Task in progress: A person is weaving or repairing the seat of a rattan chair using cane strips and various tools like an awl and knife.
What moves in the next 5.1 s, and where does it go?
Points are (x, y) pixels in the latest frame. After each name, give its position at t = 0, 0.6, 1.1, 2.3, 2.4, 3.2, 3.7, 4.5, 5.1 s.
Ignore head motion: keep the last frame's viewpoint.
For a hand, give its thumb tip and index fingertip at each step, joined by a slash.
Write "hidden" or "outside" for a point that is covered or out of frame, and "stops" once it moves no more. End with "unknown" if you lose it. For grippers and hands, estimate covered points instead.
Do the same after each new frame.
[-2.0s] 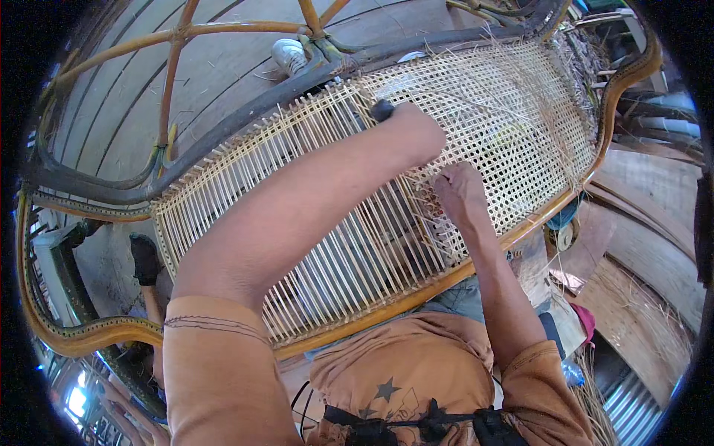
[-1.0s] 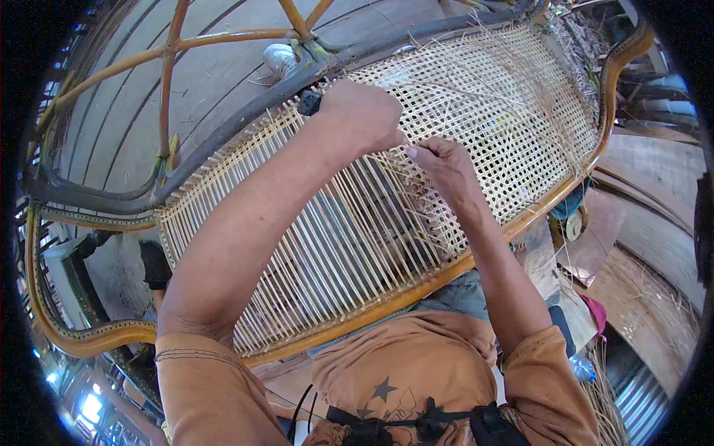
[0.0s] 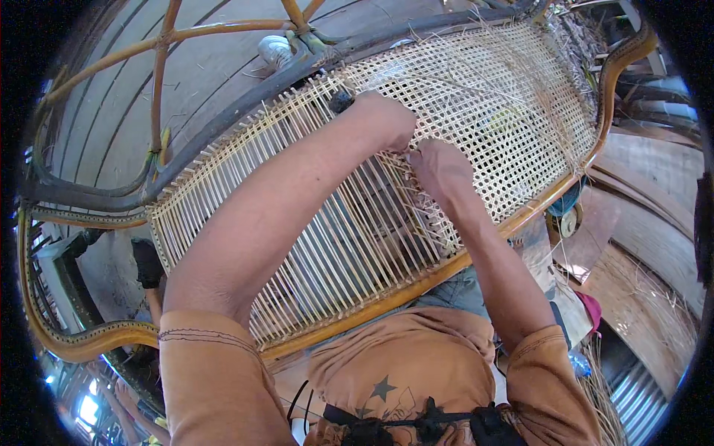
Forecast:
black-handled knife: (345, 104) (291, 94) (309, 113) (342, 78) (341, 78) (329, 94) (332, 83) (340, 172) (349, 108)
left hand: (390, 147)/(389, 139) (364, 123)/(348, 112) (368, 140)/(360, 136) (383, 141)/(374, 128) (383, 141)/(374, 128) (376, 140)/(367, 134) (382, 144)/(369, 133) (395, 157)/(384, 152) (333, 61)/(333, 75)
right hand: (412, 156)/(422, 163) (410, 142)/(411, 147) (408, 159)/(411, 162) (407, 160)/(410, 167) (407, 161)/(410, 167) (405, 161)/(406, 167) (405, 161)/(408, 167) (408, 138)/(406, 130) (397, 148)/(396, 140)

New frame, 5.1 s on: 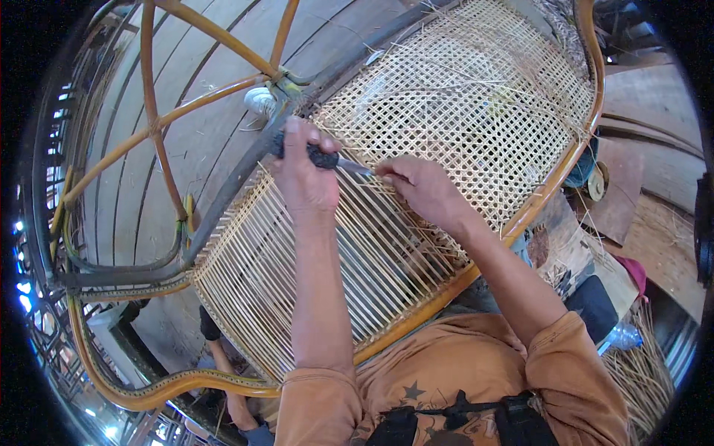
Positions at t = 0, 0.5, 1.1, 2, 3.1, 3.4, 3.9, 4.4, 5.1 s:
black-handled knife: (324, 157) (342, 150) (347, 142) (346, 139) (340, 149) (340, 157) (340, 157) (314, 172) hidden
left hand: (292, 121)/(300, 130) (335, 113)/(336, 122) (344, 107)/(346, 119) (342, 96)/(343, 111) (322, 110)/(327, 122) (316, 117)/(324, 129) (312, 123)/(323, 135) (268, 145)/(284, 154) (362, 180)/(359, 170)
right hand: (388, 173)/(386, 165) (411, 173)/(406, 170) (409, 175)/(405, 173) (409, 176)/(403, 173) (408, 175)/(406, 170) (403, 175)/(405, 175) (410, 177)/(415, 183) (402, 170)/(410, 175) (403, 181)/(402, 180)

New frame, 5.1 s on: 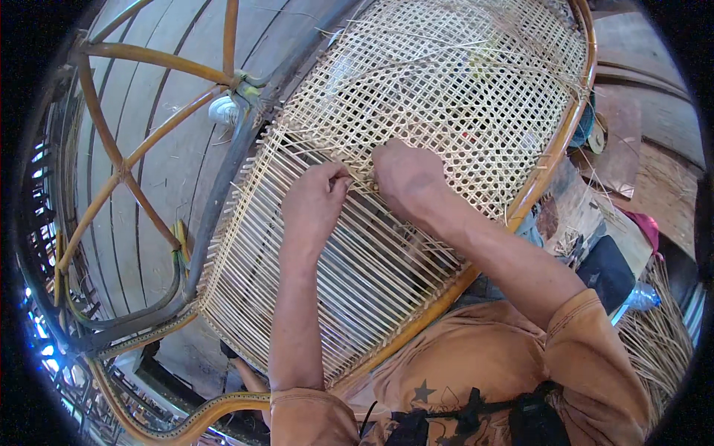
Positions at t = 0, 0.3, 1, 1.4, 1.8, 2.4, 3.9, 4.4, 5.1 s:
black-handled knife: hidden hidden hidden hidden hidden hidden (416, 160) (399, 168) (413, 173)
left hand: (343, 180)/(338, 169) (350, 180)/(344, 168) (345, 181)/(339, 176) (338, 177)/(325, 171) (348, 178)/(338, 181) (325, 173)/(319, 179) (401, 158)/(428, 157) (385, 162)/(412, 149) (404, 166)/(430, 160)
right hand: (388, 174)/(387, 171) (386, 168)/(385, 169) (374, 175)/(380, 172) (448, 159)/(454, 156) (471, 195)/(475, 190) (477, 193)/(478, 190) (417, 158)/(410, 155) (405, 166)/(412, 165) (420, 171)/(423, 168)

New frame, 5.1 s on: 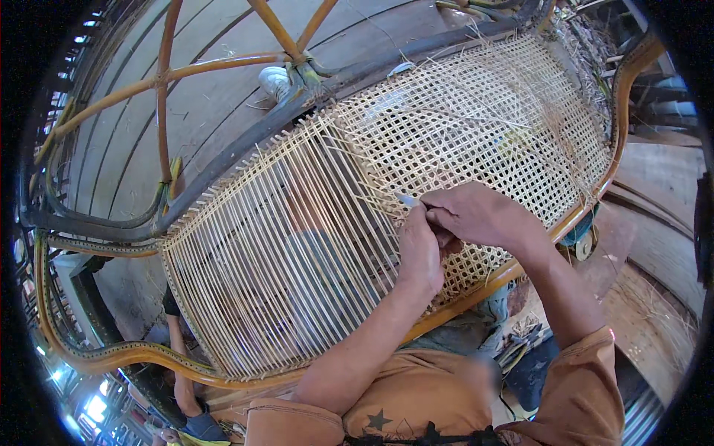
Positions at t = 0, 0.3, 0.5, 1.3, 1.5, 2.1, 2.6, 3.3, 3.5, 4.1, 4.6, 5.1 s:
black-handled knife: (424, 211) (422, 210) (417, 210) (425, 216) (422, 216) (461, 217) (483, 334) (415, 330) (420, 333) (427, 330) (432, 328) (445, 336)
long thin cane strip: hidden hidden hidden hidden hidden hidden hidden hidden (567, 173) (546, 151) (547, 244) (508, 323)
left hand: (418, 202)/(443, 206) (412, 203)/(438, 206) (409, 200)/(436, 202) (416, 206)/(443, 209) (413, 207)/(441, 206) (450, 231)/(465, 233) (467, 350)/(480, 330) (422, 312)/(433, 307) (433, 315)/(436, 319) unknown
right hand: (433, 211)/(435, 210) (426, 211)/(429, 212) (423, 208)/(426, 207) (430, 217)/(432, 219) (429, 216)/(431, 218) (479, 234)/(475, 217) (486, 343)/(495, 324) (457, 352)/(454, 343) (481, 327)/(475, 318) (550, 180)/(548, 177) (534, 252)/(534, 260) (472, 331)/(467, 323)

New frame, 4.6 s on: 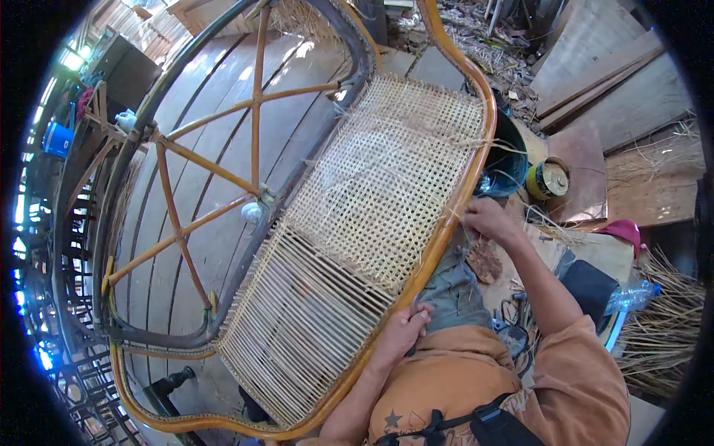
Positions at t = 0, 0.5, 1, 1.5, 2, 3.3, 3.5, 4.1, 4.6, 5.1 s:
black-handled knife: (412, 318) (418, 316) (363, 302) (299, 247) (302, 247) (307, 271) (306, 257) (308, 245) (335, 295) (320, 275)
long thin cane strip: (441, 206) (432, 273) (433, 245) (434, 222) (433, 227) (437, 235) (445, 219) (442, 225) (428, 250) (441, 239)
left hand: (427, 312)/(431, 312) (439, 313)/(436, 309) (369, 307)/(370, 311) (307, 249)/(305, 255) (308, 251)/(306, 259) (318, 274)/(317, 281) (316, 259)/(315, 268) (315, 246)/(310, 253) (346, 301)/(344, 308) (329, 279)/(329, 287)
right hand: (461, 219)/(467, 225) (439, 302)/(433, 299) (475, 230)/(472, 230) (453, 195)/(456, 196) (454, 202)/(457, 201) (470, 224)/(469, 228) (474, 207)/(474, 213) (463, 197)/(466, 197) (503, 203)/(499, 204) (485, 216)/(485, 217)

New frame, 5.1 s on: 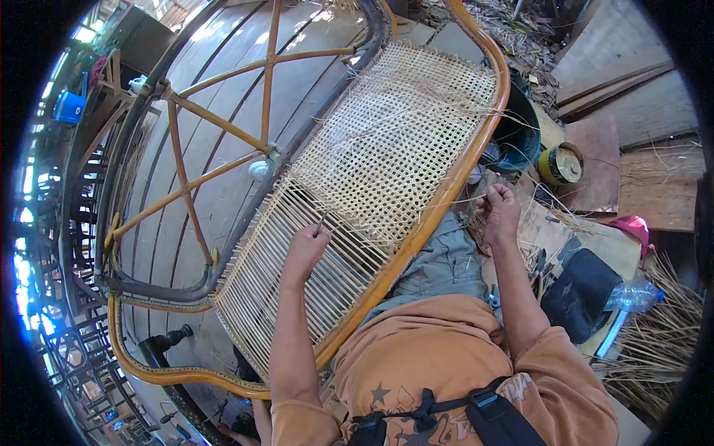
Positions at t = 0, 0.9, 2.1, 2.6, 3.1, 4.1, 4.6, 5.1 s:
black-handled knife: (317, 230) (423, 292) (488, 301) (524, 298) (356, 249) (329, 238) hidden hidden
long thin cane strip: (444, 205) (446, 251) (528, 243) (528, 243) (528, 243) (528, 243) hidden hidden
short rattan stick: hidden hidden (546, 304) (535, 331) (414, 249) (503, 288) hidden hidden
left hand: (326, 235)/(325, 244) (426, 302)/(419, 304) (483, 307)/(474, 303) (518, 311)/(511, 297) (369, 246)/(370, 251) (324, 204)/(328, 211) (301, 349)/(316, 339) (298, 387)/(314, 371)
right hand: (491, 186)/(491, 187) (450, 279)/(443, 259) (544, 323)/(537, 328) (543, 293)/(540, 289) (440, 251)/(441, 246) (536, 264)/(537, 267) (536, 293)/(535, 298) (542, 312)/(546, 316)

